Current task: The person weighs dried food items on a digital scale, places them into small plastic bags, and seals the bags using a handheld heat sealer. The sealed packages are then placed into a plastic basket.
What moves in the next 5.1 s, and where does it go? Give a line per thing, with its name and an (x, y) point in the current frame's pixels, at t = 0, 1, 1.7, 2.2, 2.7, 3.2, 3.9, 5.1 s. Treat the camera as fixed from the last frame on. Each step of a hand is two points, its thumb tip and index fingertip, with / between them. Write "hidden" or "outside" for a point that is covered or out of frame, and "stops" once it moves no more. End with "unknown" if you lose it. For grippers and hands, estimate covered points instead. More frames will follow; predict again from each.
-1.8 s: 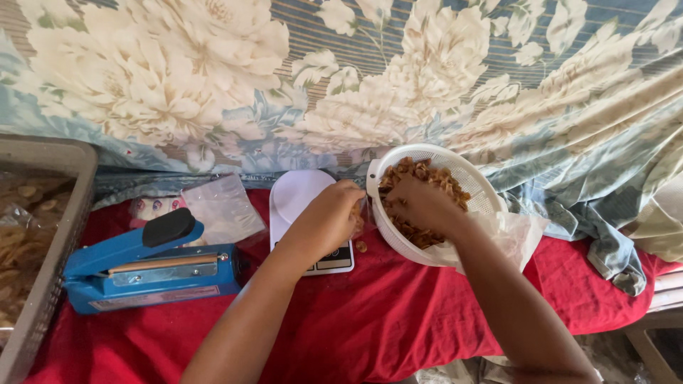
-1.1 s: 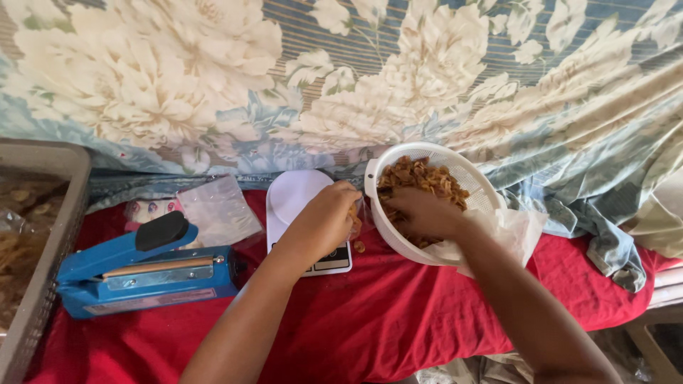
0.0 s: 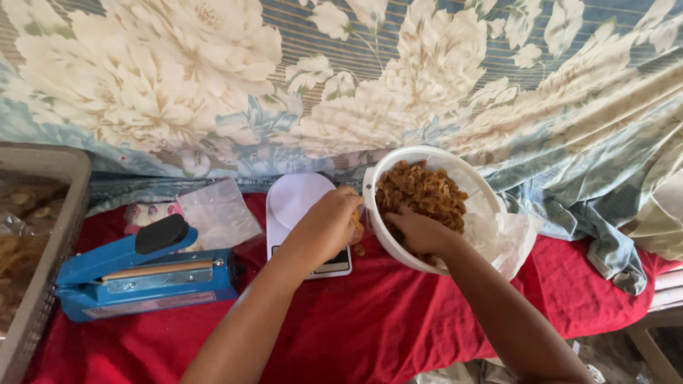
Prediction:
small clear plastic bag of dried chips: (357, 225) (357, 224) (354, 220) (348, 216) (355, 221) (354, 219) (358, 221) (351, 211)
left hand: (357, 233)/(363, 205) (350, 224)/(360, 208) (350, 225)/(355, 210) (342, 215)/(353, 193) (347, 219)/(358, 201) (347, 220)/(361, 202) (346, 219)/(356, 213) (324, 205)/(330, 208)
right hand: (400, 237)/(383, 217) (413, 193)/(407, 187) (394, 195)/(389, 190) (409, 206)/(404, 202) (419, 215)/(413, 209) (406, 207)/(399, 205) (377, 212)/(365, 205) (369, 198)/(376, 194)

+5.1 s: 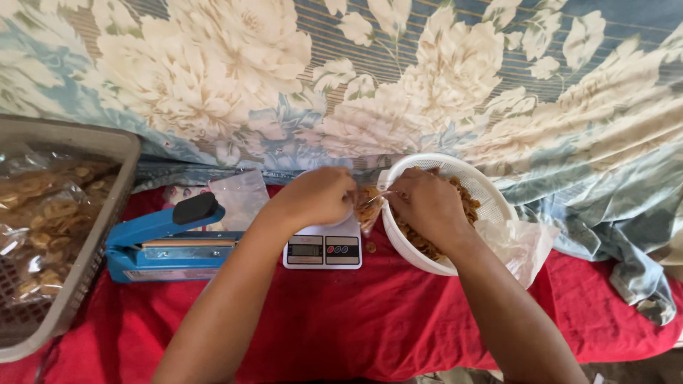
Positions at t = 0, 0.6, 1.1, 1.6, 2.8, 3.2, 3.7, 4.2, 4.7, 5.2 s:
small clear plastic bag of dried chips: (367, 208) (334, 199) (326, 200) (332, 212) (322, 206) (320, 206) stops
left hand: (343, 201)/(348, 204) (316, 187)/(316, 185) (309, 206)/(323, 201) (325, 220)/(332, 205) (301, 203)/(310, 194) (302, 207)/(310, 196) (301, 205)/(308, 196) (306, 207)/(313, 197) (300, 205)/(307, 194) (297, 206)/(304, 193)
right hand: (385, 196)/(392, 193) (357, 204)/(367, 208) (344, 216)/(331, 203) (348, 230)/(337, 208) (325, 226)/(326, 219) (324, 221)/(328, 199) (335, 219)/(332, 200) (334, 210)/(327, 199) (393, 210)/(386, 206) (373, 223)/(376, 218)

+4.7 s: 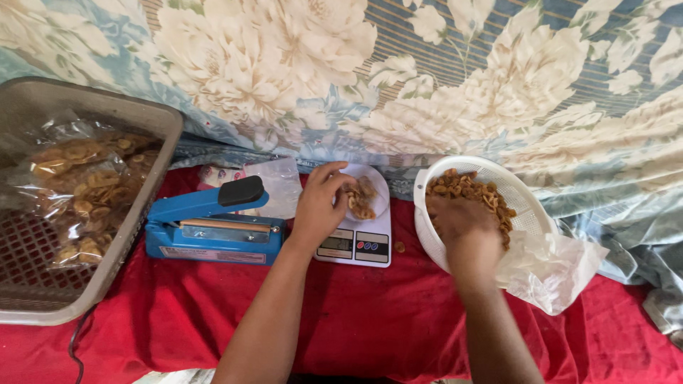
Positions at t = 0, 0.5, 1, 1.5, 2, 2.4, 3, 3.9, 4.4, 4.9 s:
small clear plastic bag of dried chips: (360, 198) (359, 199) (357, 198) (356, 199) (362, 198) (362, 199) (367, 214) (366, 194) stops
left hand: (343, 193)/(352, 183) (339, 194)/(348, 182) (339, 193)/(348, 183) (338, 192)/(346, 182) (355, 217)/(365, 215) (351, 204)/(352, 200) (338, 194)/(340, 198) (343, 193)/(353, 183) (340, 203)/(351, 199) (341, 204)/(348, 201)
right hand: (441, 209)/(434, 204) (417, 221)/(420, 216) (363, 222)/(364, 208) (452, 203)/(456, 190) (405, 230)/(393, 216) (389, 217)/(386, 210) (398, 206)/(401, 206) (392, 192)/(395, 188) (385, 226)/(378, 215) (399, 226)/(388, 212)

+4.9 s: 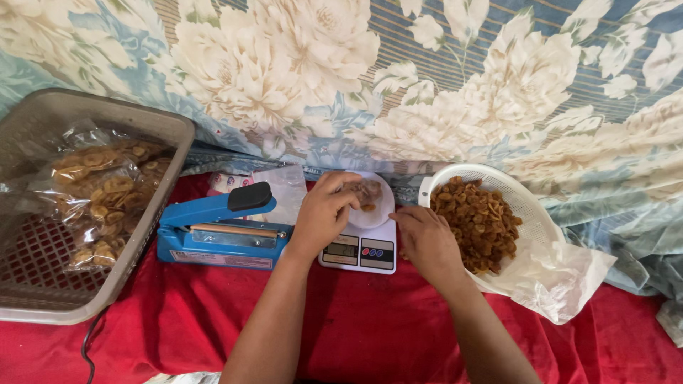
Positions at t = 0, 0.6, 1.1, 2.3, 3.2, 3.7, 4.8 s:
small clear plastic bag of dried chips: (368, 195) (364, 202) (378, 225) (341, 182) (345, 188) (351, 199) (353, 204)
left hand: (346, 208)/(352, 205) (339, 209)/(344, 202) (362, 213)/(352, 206) (319, 168)/(331, 170) (326, 172)/(331, 172) (339, 179)/(344, 177) (336, 176)/(337, 175)
right hand: (404, 229)/(393, 216) (393, 216)/(394, 211) (395, 220)/(397, 212) (377, 175)/(370, 169) (381, 180)/(374, 168) (379, 180)/(372, 175) (378, 181)/(370, 177)

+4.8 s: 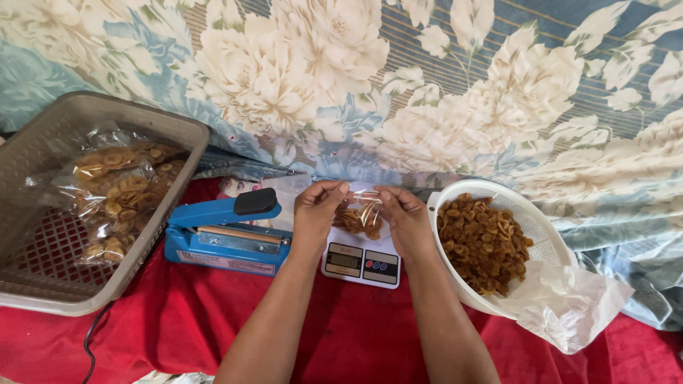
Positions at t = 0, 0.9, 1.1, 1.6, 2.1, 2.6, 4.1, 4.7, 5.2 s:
left hand: (344, 188)/(345, 186) (346, 188)/(350, 187) (343, 187)/(346, 185) (338, 188)/(341, 188) (341, 189)/(342, 189) (336, 188)/(333, 188) (341, 195)/(341, 192) (333, 208)/(333, 209) (329, 202)/(339, 207)
right hand: (384, 195)/(377, 191) (396, 186)/(386, 175) (389, 189)/(381, 183) (381, 192)/(373, 183) (378, 195)/(370, 187) (376, 209)/(372, 200) (382, 199)/(376, 195) (382, 202)/(374, 193) (386, 202)/(377, 198)

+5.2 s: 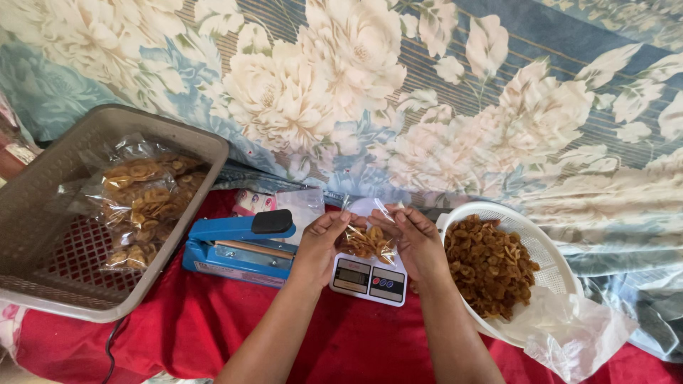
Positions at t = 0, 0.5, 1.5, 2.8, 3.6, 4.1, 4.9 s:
small clear plastic bag of dried chips: (367, 237) (360, 229) (247, 275) (241, 268) (234, 269) (236, 270) (241, 273)
left hand: (345, 214)/(354, 220) (322, 221)/(327, 218) (258, 278)/(249, 255) (247, 269)/(233, 257) (256, 272)/(225, 254) (254, 273)/(217, 255) (258, 268)/(215, 253)
right hand: (400, 216)/(391, 212) (378, 200)/(367, 199) (273, 274)/(257, 269) (273, 283)/(250, 260) (242, 260)/(213, 238) (248, 256)/(226, 236) (270, 245)/(260, 224)

